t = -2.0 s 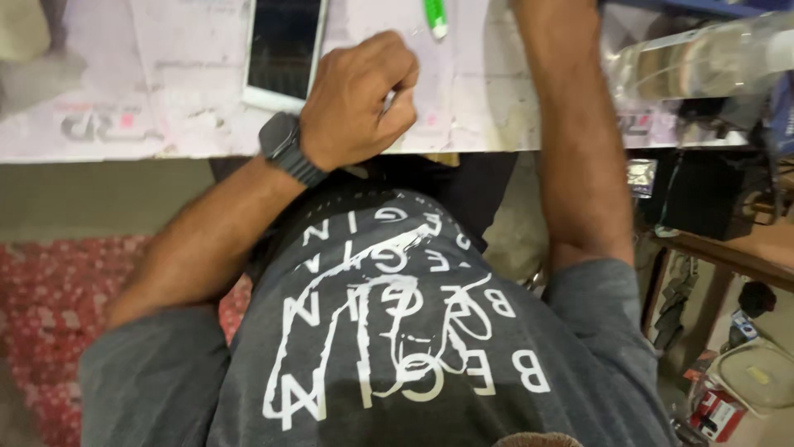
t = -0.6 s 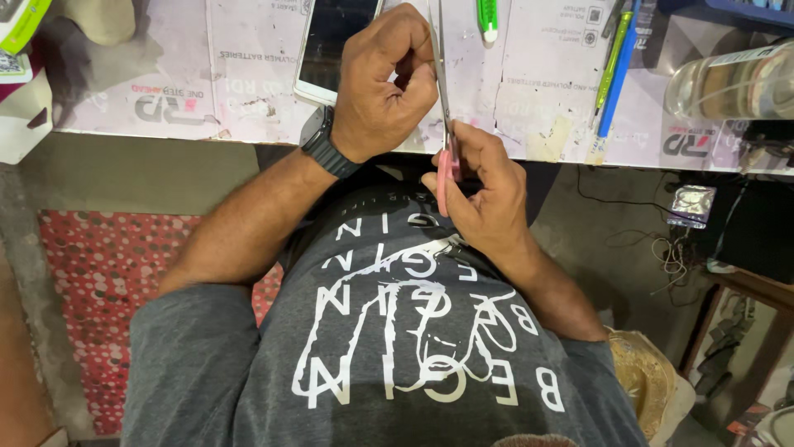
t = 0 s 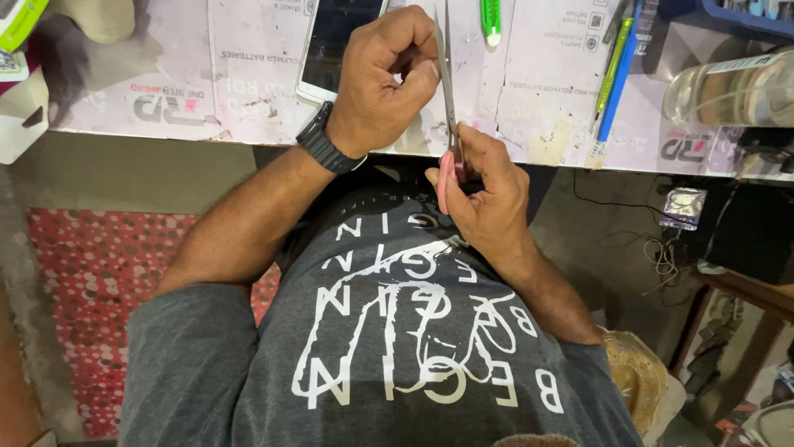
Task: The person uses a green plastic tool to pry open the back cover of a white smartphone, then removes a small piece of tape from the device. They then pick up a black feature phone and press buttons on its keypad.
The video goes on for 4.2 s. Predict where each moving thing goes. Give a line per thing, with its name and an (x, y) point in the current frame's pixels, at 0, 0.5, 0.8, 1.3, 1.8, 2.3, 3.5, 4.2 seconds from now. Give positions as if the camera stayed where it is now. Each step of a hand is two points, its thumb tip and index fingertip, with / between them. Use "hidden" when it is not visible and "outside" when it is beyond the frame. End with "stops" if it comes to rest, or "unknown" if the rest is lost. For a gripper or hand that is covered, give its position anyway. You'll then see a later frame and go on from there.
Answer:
pink-handled scissors: (450, 127) (451, 126) (451, 125) (455, 126) (466, 135) (462, 138) (467, 138) (469, 144)
left hand: (426, 64)/(424, 65) (429, 64)/(421, 68) (429, 64)/(425, 71) (431, 64)/(427, 68) (438, 70)/(462, 34) (448, 78)/(461, 38) (452, 92)/(455, 59) (458, 96)/(466, 63)
right hand: (443, 157)/(461, 126) (442, 157)/(460, 127) (443, 156)/(462, 124) (448, 153)/(466, 123) (486, 192)/(459, 162) (476, 197)/(455, 164) (487, 194)/(458, 161) (487, 196)/(458, 161)

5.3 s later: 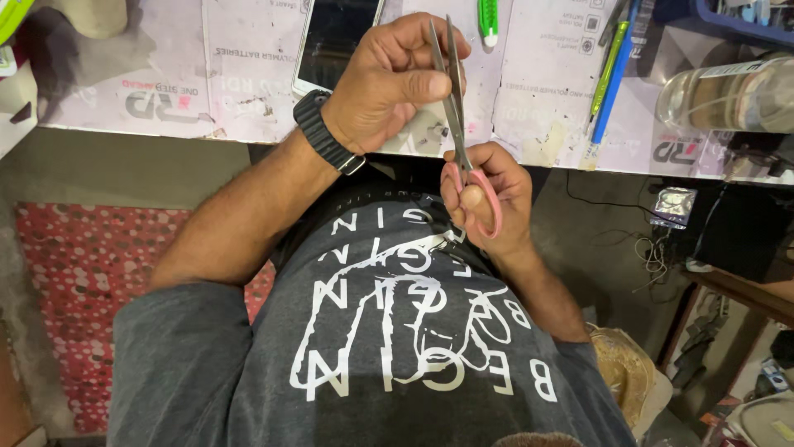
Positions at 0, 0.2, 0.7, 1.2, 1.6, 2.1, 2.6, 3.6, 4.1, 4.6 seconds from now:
pink-handled scissors: (458, 140) (462, 140) (460, 137) (458, 137) (464, 140) (462, 136) (461, 139) (475, 150) (536, 114) (556, 65)
left hand: (442, 87)/(461, 50) (440, 80)/(461, 44) (445, 84)/(458, 44) (441, 86)/(453, 49) (449, 93)/(458, 63) (451, 94)/(459, 64) (451, 93)/(462, 58) (432, 50)/(437, 24) (435, 55)/(437, 43) (434, 48)/(439, 37)
right hand: (472, 193)/(453, 163) (474, 191)/(454, 161) (472, 189)/(454, 161) (470, 190)/(452, 164) (473, 184)/(449, 160) (471, 182)/(453, 161) (469, 187)/(459, 167) (485, 187)/(487, 167) (529, 146)/(550, 126) (546, 105)/(560, 98)

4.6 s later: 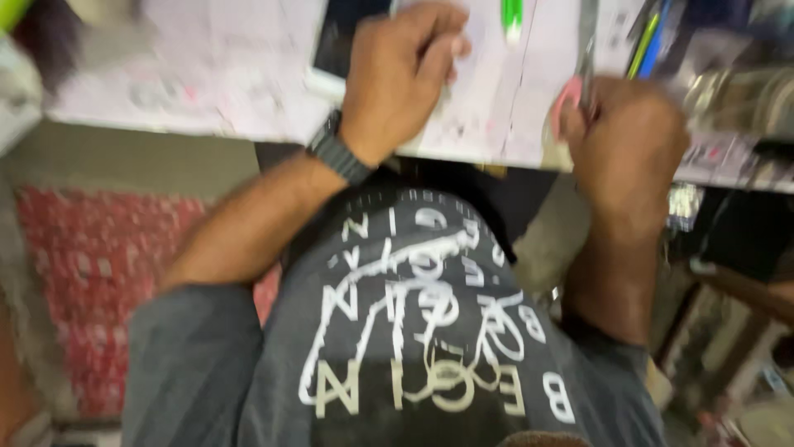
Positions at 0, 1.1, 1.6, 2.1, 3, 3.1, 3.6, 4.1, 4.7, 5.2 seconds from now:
left hand: (456, 40)/(462, 29) (449, 56)/(467, 33) (439, 72)/(477, 52) (451, 95)/(491, 60) (468, 124)/(489, 72) (471, 127)/(491, 71) (442, 79)/(486, 67) (434, 85)/(426, 60) (438, 125)/(454, 78) (456, 128)/(466, 79)
right hand: (565, 107)/(581, 101) (501, 86)/(511, 76) (487, 96)/(507, 82) (514, 87)/(521, 87) (501, 106)/(512, 102) (503, 108)/(513, 103) (506, 118)/(516, 118) (501, 172)/(513, 176) (495, 181)/(506, 176) (486, 149)/(502, 138)

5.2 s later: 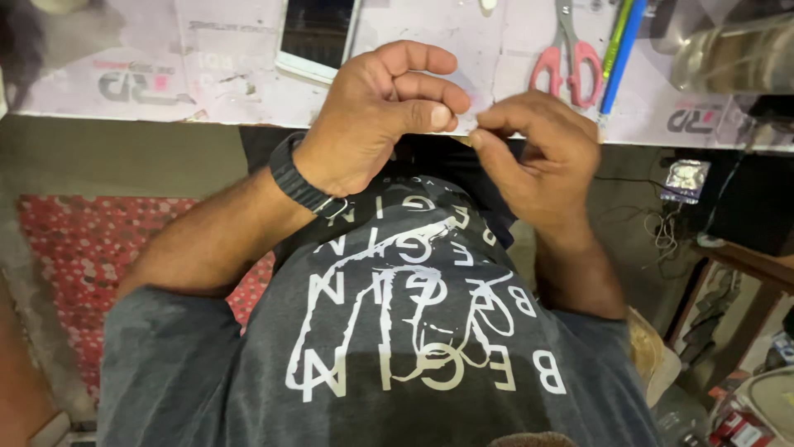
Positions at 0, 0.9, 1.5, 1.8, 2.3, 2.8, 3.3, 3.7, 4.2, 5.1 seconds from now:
left hand: (442, 112)/(450, 64) (425, 96)/(409, 64) (428, 103)/(390, 58) (323, 47)/(288, 51) (293, 44)/(282, 53) (300, 49)/(285, 54) (303, 50)/(287, 30) (304, 52)/(292, 29) (309, 53)/(294, 30) (309, 56)/(293, 34)
right hand: (474, 133)/(489, 121) (488, 156)/(486, 150) (495, 172)/(507, 171) (494, 124)/(503, 123) (510, 71)/(510, 62) (489, 86)/(489, 79) (506, 68)/(507, 58) (506, 58)/(508, 50) (514, 42)/(504, 20) (497, 39)/(500, 22)

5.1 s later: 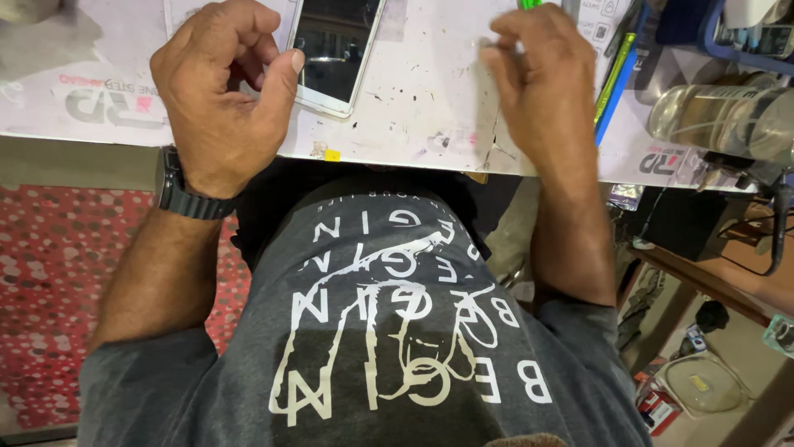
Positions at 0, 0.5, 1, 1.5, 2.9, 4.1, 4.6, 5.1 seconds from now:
left hand: (287, 54)/(269, 31) (286, 54)/(270, 31) (286, 51)/(269, 28) (285, 54)/(271, 31) (300, 55)/(283, 36) (294, 46)/(272, 28) (289, 34)/(264, 5) outside
right hand: (491, 47)/(497, 31) (494, 46)/(498, 22) (483, 60)/(475, 20) (484, 56)/(474, 22) (498, 73)/(481, 39) (652, 2)/(654, 35) unknown

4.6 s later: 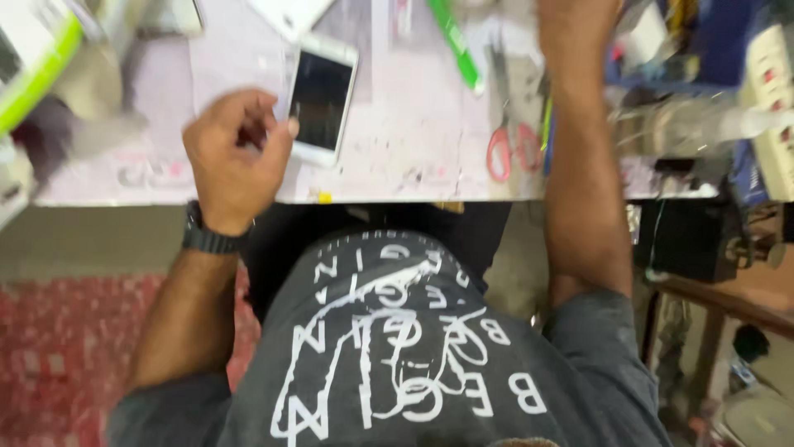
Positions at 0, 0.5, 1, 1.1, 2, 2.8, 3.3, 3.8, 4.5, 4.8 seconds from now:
left hand: (290, 121)/(272, 104) (280, 68)/(260, 43) outside outside outside outside outside outside outside outside

